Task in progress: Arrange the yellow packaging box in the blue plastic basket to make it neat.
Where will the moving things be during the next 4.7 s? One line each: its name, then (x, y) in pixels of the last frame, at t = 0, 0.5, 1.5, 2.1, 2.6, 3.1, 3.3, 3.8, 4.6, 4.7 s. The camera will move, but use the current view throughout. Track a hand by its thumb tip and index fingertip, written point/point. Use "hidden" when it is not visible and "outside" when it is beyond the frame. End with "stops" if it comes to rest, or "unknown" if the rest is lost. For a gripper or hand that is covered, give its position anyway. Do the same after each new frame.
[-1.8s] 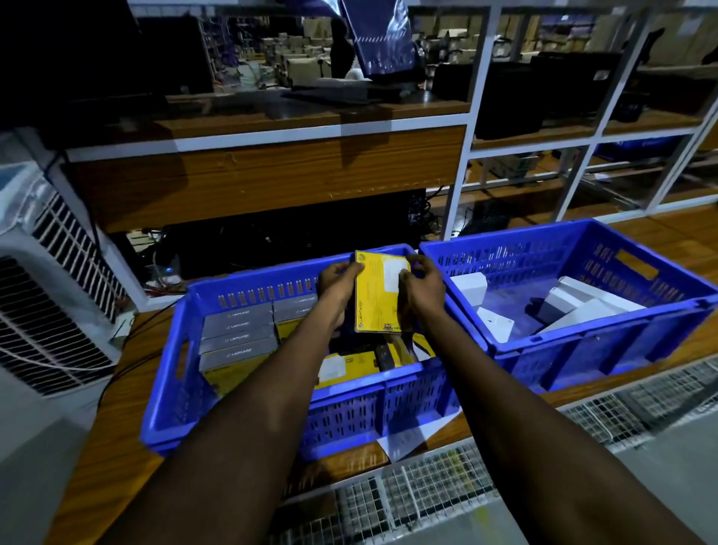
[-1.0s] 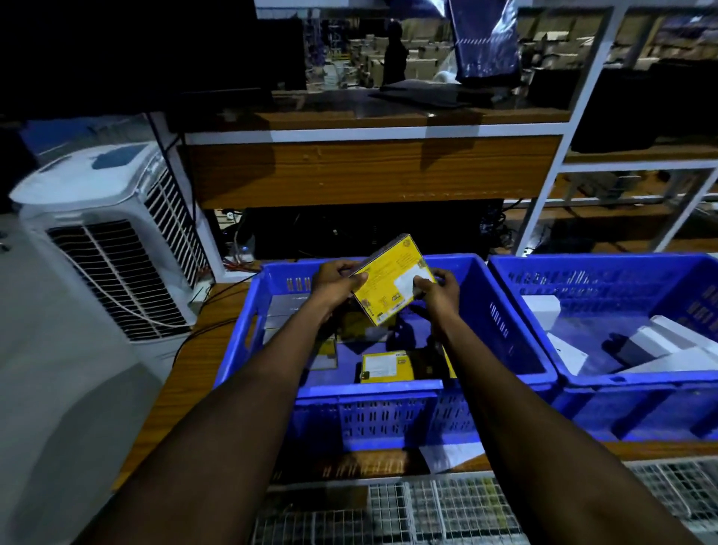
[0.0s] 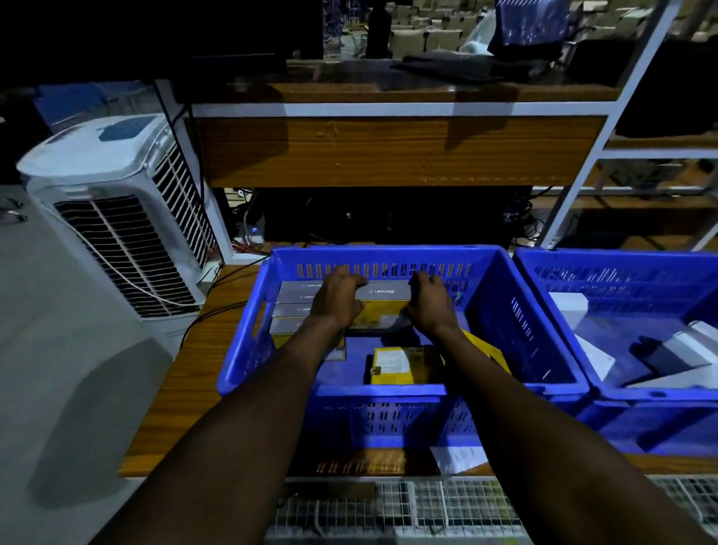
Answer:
yellow and grey packaging box: (482, 354) (482, 354) (482, 354) (482, 354) (482, 354) (475, 365) (474, 361) (423, 294) (376, 282) (376, 281)
left hand: (361, 304)/(362, 278) (359, 313)/(364, 290) (358, 318)/(359, 294) (368, 315)/(368, 313) (441, 314)/(429, 327) (473, 352)/(454, 361) (474, 338)/(458, 347) (383, 277)/(388, 291) (351, 262)/(342, 265) (350, 267)/(337, 259)
right hand: (408, 307)/(414, 285) (403, 318)/(413, 293) (396, 323)/(408, 302) (407, 311)/(415, 300) (458, 316)/(450, 313) (479, 354)/(466, 344) (476, 324)/(471, 329) (455, 286)/(444, 280) (397, 272)/(402, 270) (399, 270)/(405, 266)

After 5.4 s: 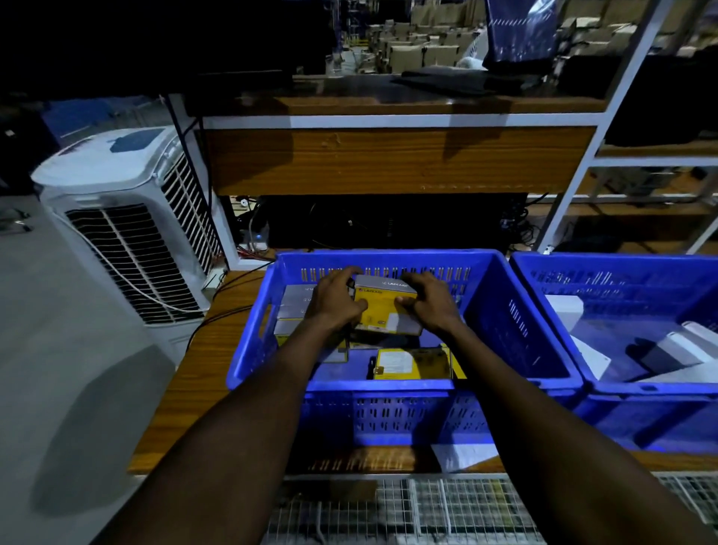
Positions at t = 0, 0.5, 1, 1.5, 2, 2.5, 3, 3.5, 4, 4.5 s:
yellow and grey packaging box: (385, 306) (378, 323) (374, 329) (375, 329) (393, 333) stops
yellow and grey packaging box: (408, 364) (408, 364) (408, 364) (408, 364) (408, 364) (405, 365) (407, 345) (385, 303) (374, 294) (351, 317)
left hand: (364, 302)/(360, 271) (363, 324)/(357, 296) (357, 335)/(354, 310) (354, 335)/(356, 313) (367, 334)/(365, 330) (407, 335)/(407, 339) (410, 312)/(409, 314) (369, 281)/(371, 286) (355, 284)/(341, 284) (330, 306)/(320, 278)
right hand: (397, 298)/(402, 276) (393, 324)/(393, 301) (391, 335)/(393, 305) (389, 343)/(396, 319) (394, 338)/(409, 328) (414, 359)/(435, 359) (407, 323)/(409, 312) (419, 267)/(422, 267) (397, 283)/(403, 300) (361, 297)/(365, 284)

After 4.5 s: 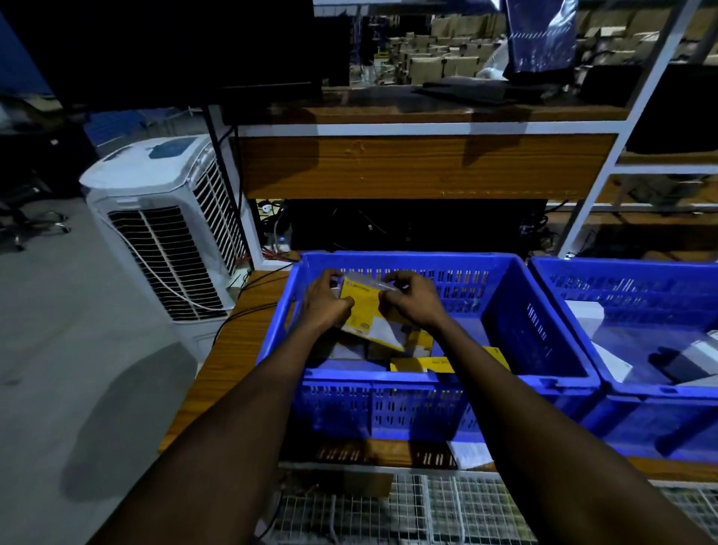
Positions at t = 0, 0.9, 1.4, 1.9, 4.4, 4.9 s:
yellow and grey packaging box: (371, 314) (335, 342) (335, 342) (334, 341) stops
left hand: (352, 302)/(343, 276) (320, 333)/(322, 313) (310, 346)/(318, 323) (305, 347)/(319, 323) unknown
right hand: (382, 294)/(385, 282) (350, 336)/(350, 316) (346, 342)/(345, 322) (343, 347)/(347, 325) unknown

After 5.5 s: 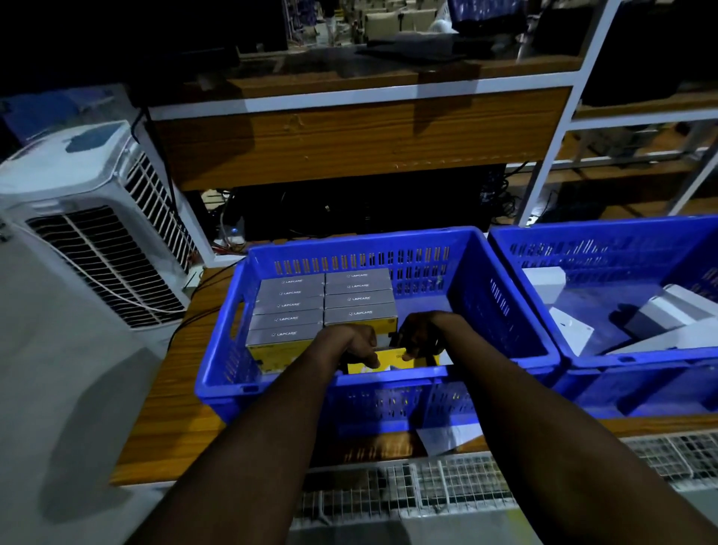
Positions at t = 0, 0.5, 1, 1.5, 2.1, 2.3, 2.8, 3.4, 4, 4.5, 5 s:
yellow and grey packaging box: (381, 360) (392, 317) (368, 285) (362, 264) (358, 282) (358, 300) (356, 322) (356, 331) (357, 338) (356, 338) (375, 342)
left hand: (376, 367)/(370, 352) (380, 286)/(366, 314) (340, 274)/(355, 277) (320, 250)/(333, 262) (338, 278)/(327, 254) (340, 291)/(330, 256) (341, 318)/(338, 287) (336, 335)/(334, 305) (337, 346)/(343, 296) (330, 351)/(342, 296) (369, 340)/(377, 287)
right hand: (406, 357)/(405, 351) (396, 283)/(402, 277) (407, 281)/(397, 234) (392, 262)/(397, 282) (388, 259)/(389, 269) (382, 277)/(388, 266) (377, 304)/(386, 286) (373, 331)/(378, 300) (371, 346)/(381, 312) (369, 342)/(381, 319) (387, 316)/(403, 309)

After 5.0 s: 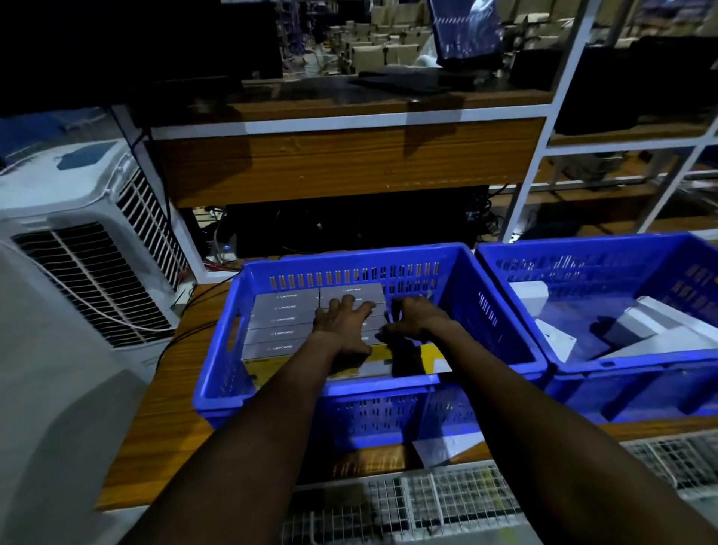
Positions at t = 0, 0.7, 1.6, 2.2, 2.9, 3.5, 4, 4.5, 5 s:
yellow and grey packaging box: (435, 358) (443, 359) (444, 369) (433, 323) (357, 263) (326, 274) (316, 316) (303, 351) (294, 359)
left hand: (364, 352)/(371, 300) (430, 332)/(428, 312) (437, 354)/(428, 348) (434, 298)/(420, 310) (321, 245)/(332, 250) (296, 281)/(279, 249) (297, 305)/(297, 270) (294, 348)/(293, 309) (276, 368)/(272, 340)
right hand: (382, 328)/(397, 322) (447, 344)/(456, 349) (455, 341)/(461, 346) (439, 306)/(438, 274) (365, 284)/(378, 271) (340, 273)/(345, 275) (321, 306)/(329, 282) (306, 345)/(308, 321) (302, 358)/(298, 331)

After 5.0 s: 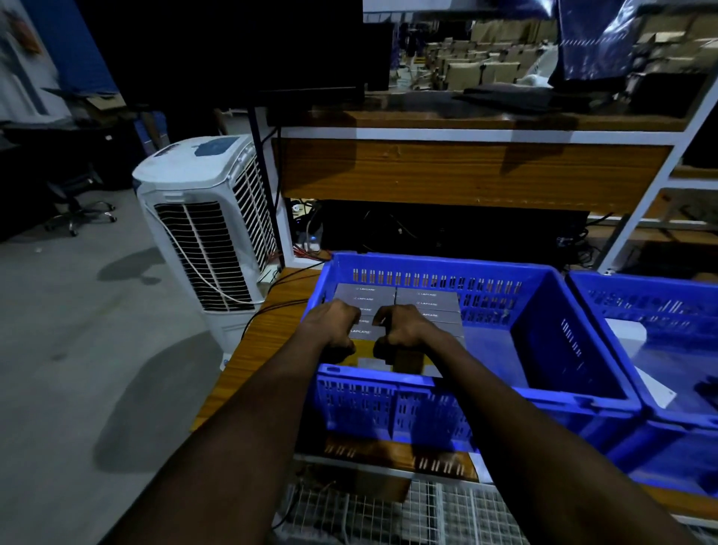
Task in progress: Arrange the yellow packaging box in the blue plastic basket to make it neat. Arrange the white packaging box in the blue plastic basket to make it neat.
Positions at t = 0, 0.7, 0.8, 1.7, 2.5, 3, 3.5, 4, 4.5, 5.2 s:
yellow and grey packaging box: (367, 346) (365, 353) (365, 354) (375, 358) (335, 358) stops
white packaging box: (656, 389) (656, 389) (656, 389) (656, 389) (656, 389) (656, 389) (656, 389) (656, 389) (696, 401) (700, 345)
left hand: (352, 350)/(352, 324) (340, 349)/(351, 333) (340, 351)/(351, 332) (377, 356)/(364, 348) (469, 313)/(466, 273) (609, 307)/(595, 265) (676, 334)/(658, 288) (687, 372)/(649, 330) (679, 399)/(649, 384) (703, 339)/(661, 301)
right hand: (377, 346)/(375, 321) (373, 361)/(374, 338) (375, 361)/(375, 338) (384, 357)/(389, 349) (469, 313)/(479, 285) (603, 311)/(608, 281) (662, 336)/(672, 320) (672, 373)/(664, 359) (677, 378)/(663, 370) (705, 306)/(676, 320)

